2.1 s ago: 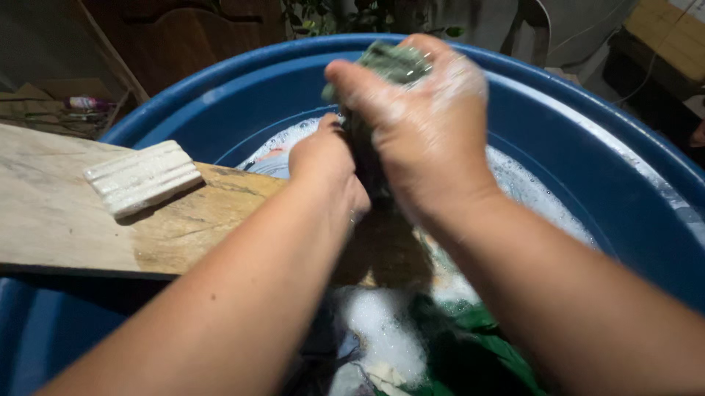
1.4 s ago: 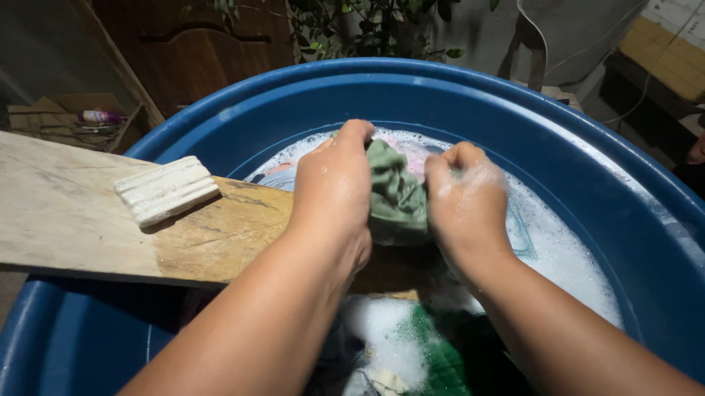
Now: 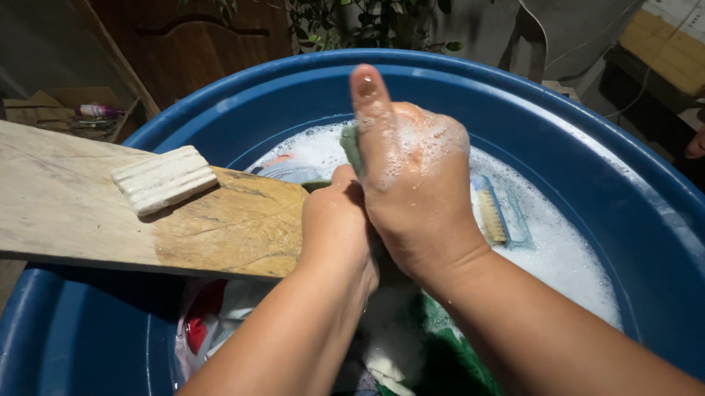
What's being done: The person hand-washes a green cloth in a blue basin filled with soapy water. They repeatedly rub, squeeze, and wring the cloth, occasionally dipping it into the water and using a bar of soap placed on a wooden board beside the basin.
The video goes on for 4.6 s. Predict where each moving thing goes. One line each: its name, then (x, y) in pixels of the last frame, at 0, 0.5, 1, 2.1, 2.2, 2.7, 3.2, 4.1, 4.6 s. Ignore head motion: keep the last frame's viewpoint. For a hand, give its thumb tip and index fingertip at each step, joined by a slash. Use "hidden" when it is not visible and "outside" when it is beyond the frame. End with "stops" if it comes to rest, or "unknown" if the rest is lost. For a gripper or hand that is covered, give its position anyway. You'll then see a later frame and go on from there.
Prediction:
sage green cloth: (352, 148) (377, 193) (381, 177) (380, 189) (368, 183) (385, 136) (377, 176) (364, 258) (372, 246)
left hand: (357, 157)/(385, 175) (346, 95)/(371, 130) (325, 94)/(338, 101) (341, 108)/(372, 149) (327, 74)/(359, 112) (330, 131)/(372, 161) (367, 172)/(368, 208) (380, 143)/(389, 158) (322, 127)/(354, 143)
right hand: (357, 80)/(365, 169) (392, 143)/(399, 166) (445, 171)/(433, 173) (389, 143)/(372, 145) (371, 183)/(374, 178) (345, 129)/(363, 124) (387, 87)/(368, 167) (393, 180)/(384, 177) (403, 180)/(394, 157)

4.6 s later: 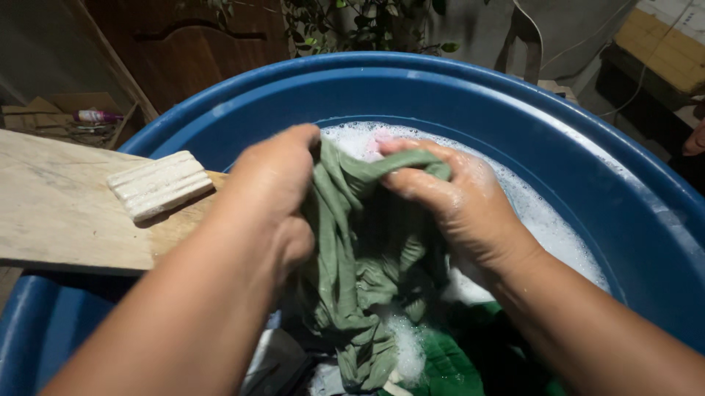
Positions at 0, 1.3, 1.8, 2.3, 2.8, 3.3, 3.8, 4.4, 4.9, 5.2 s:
sage green cloth: (363, 247) (331, 254) (317, 253) (314, 252) (332, 278) (336, 260) (331, 240) (325, 243) (351, 264) (347, 255)
white ridged soap bar: (160, 186) (160, 186) (183, 161) (200, 144) (360, 149) (425, 224) (436, 210) (417, 201) (425, 234) (416, 223)
left hand: (314, 131)/(346, 146) (285, 132)/(262, 165) (213, 178)/(195, 163) (230, 163)/(177, 135) (381, 175)/(343, 91) (287, 177)/(257, 167) (283, 121)/(275, 121) (263, 110)/(267, 108) (313, 167)/(335, 206) (334, 154)/(345, 199)
right hand: (394, 181)/(386, 158) (398, 183)/(401, 185) (369, 247)/(373, 240) (369, 243)/(373, 238) (396, 134)/(367, 161) (396, 186)/(403, 185) (407, 182)/(410, 179) (394, 213)/(397, 220) (370, 190)/(365, 204) (374, 174)/(368, 181)

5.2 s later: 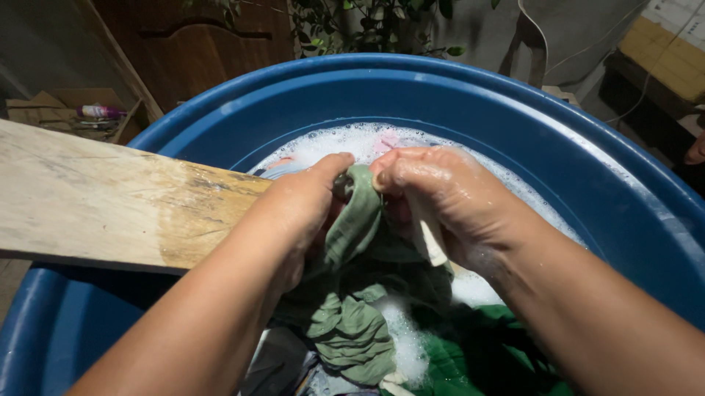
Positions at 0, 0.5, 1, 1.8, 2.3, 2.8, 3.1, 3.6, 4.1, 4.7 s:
sage green cloth: (355, 259) (350, 240) (342, 224) (355, 237) (347, 229) (363, 246) (363, 242) (338, 270) (348, 262) (339, 269)
white ridged soap bar: (427, 229) (437, 227) (436, 237) (443, 203) (441, 225) (443, 170) (418, 176) (354, 178) (400, 199) (367, 183)
left hand: (343, 157)/(352, 202) (313, 103)/(344, 130) (327, 52)/(356, 104) (330, 116)/(347, 129) (330, 111)/(359, 123) (376, 138)/(385, 166) (338, 115)/(370, 137) (335, 187)/(355, 187) (339, 188)/(357, 193) (339, 191)/(357, 192)
right hand: (383, 178)/(377, 185) (397, 175)/(397, 154) (385, 186)/(394, 197) (406, 141)/(397, 138) (388, 165)/(383, 176) (433, 97)/(429, 134) (407, 135)/(417, 130) (336, 199)/(336, 151) (382, 222)/(372, 184) (351, 216)/(340, 180)

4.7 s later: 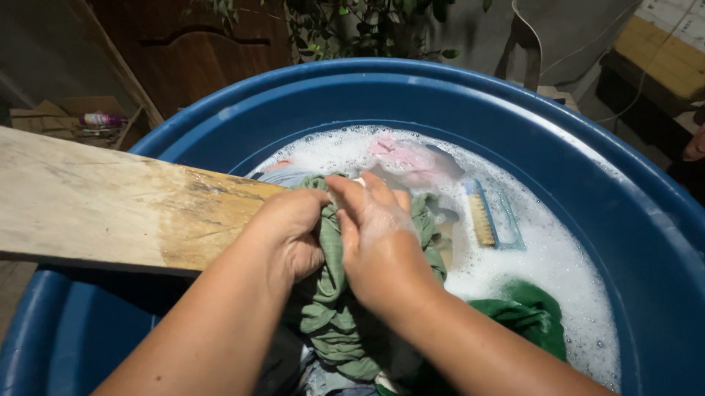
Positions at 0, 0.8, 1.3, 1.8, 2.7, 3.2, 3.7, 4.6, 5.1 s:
sage green cloth: (334, 270) (334, 271) (348, 267) (342, 268) (329, 255) (353, 255) (353, 248) (356, 248) (367, 236)
white ridged soap bar: (357, 185) (348, 202) (386, 215) (407, 215) (159, 173) (135, 195) stops
left hand: (333, 193)/(351, 193) (333, 190)/(353, 192) (333, 193)/(353, 199) (320, 163)/(280, 170) (136, 170)/(109, 171) (350, 171)/(336, 147) (306, 171)/(275, 174) (354, 184)/(352, 207) (339, 145)/(367, 168)
right hand: (344, 217)/(332, 182) (350, 208)/(343, 183) (384, 225)/(376, 201) (411, 179)/(396, 184) (376, 208)/(371, 190) (367, 137)/(362, 139) (399, 125)/(390, 127) (442, 130)/(433, 131) (397, 116)/(414, 144)

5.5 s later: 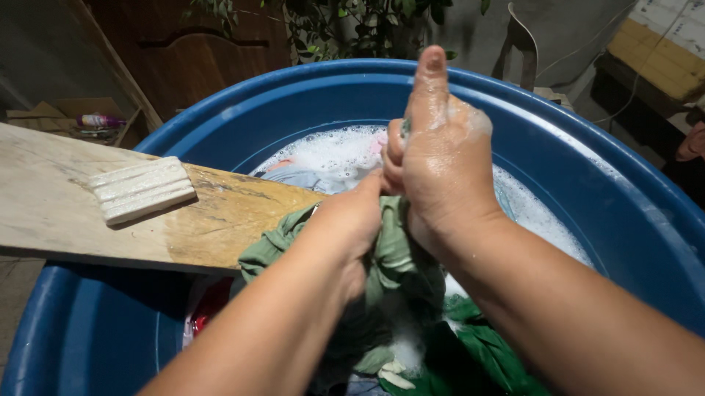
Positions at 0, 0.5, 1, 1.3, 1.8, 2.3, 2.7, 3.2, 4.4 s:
sage green cloth: (386, 259) (362, 223) (382, 228) (396, 259) (383, 215) (368, 213) (376, 226) (398, 249) (394, 240)
left hand: (387, 170)/(414, 197) (367, 94)/(379, 115) (378, 137)/(402, 147) (373, 167)/(383, 204) (368, 99)/(403, 127) (352, 85)/(397, 120) (338, 126)/(373, 146) (367, 155)/(384, 195) (355, 145)/(391, 169)
right hand: (436, 51)/(421, 135) (386, 152)/(380, 146) (396, 102)/(384, 109) (404, 42)/(414, 122) (430, 113)/(433, 121) (446, 109)/(404, 149) (415, 118)/(396, 143) (439, 39)/(425, 114) (383, 48)/(411, 106)

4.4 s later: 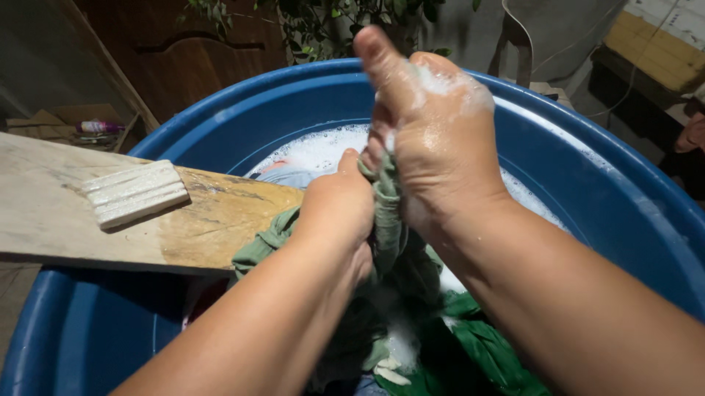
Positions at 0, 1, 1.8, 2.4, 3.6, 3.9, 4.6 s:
sage green cloth: (388, 236) (370, 202) (328, 213) (366, 209) (371, 244) (372, 241) (376, 206)
left hand: (348, 143)/(385, 166) (397, 227)/(388, 235) (325, 91)/(335, 113) (358, 133)/(377, 136) (353, 179)/(364, 204) (345, 139)/(378, 185) (397, 220)/(395, 220)
right hand: (369, 43)/(400, 101) (348, 119)/(355, 94) (351, 175)/(348, 174) (305, 70)/(341, 69) (386, 69)/(388, 145) (440, 93)/(412, 161) (362, 109)/(370, 120)

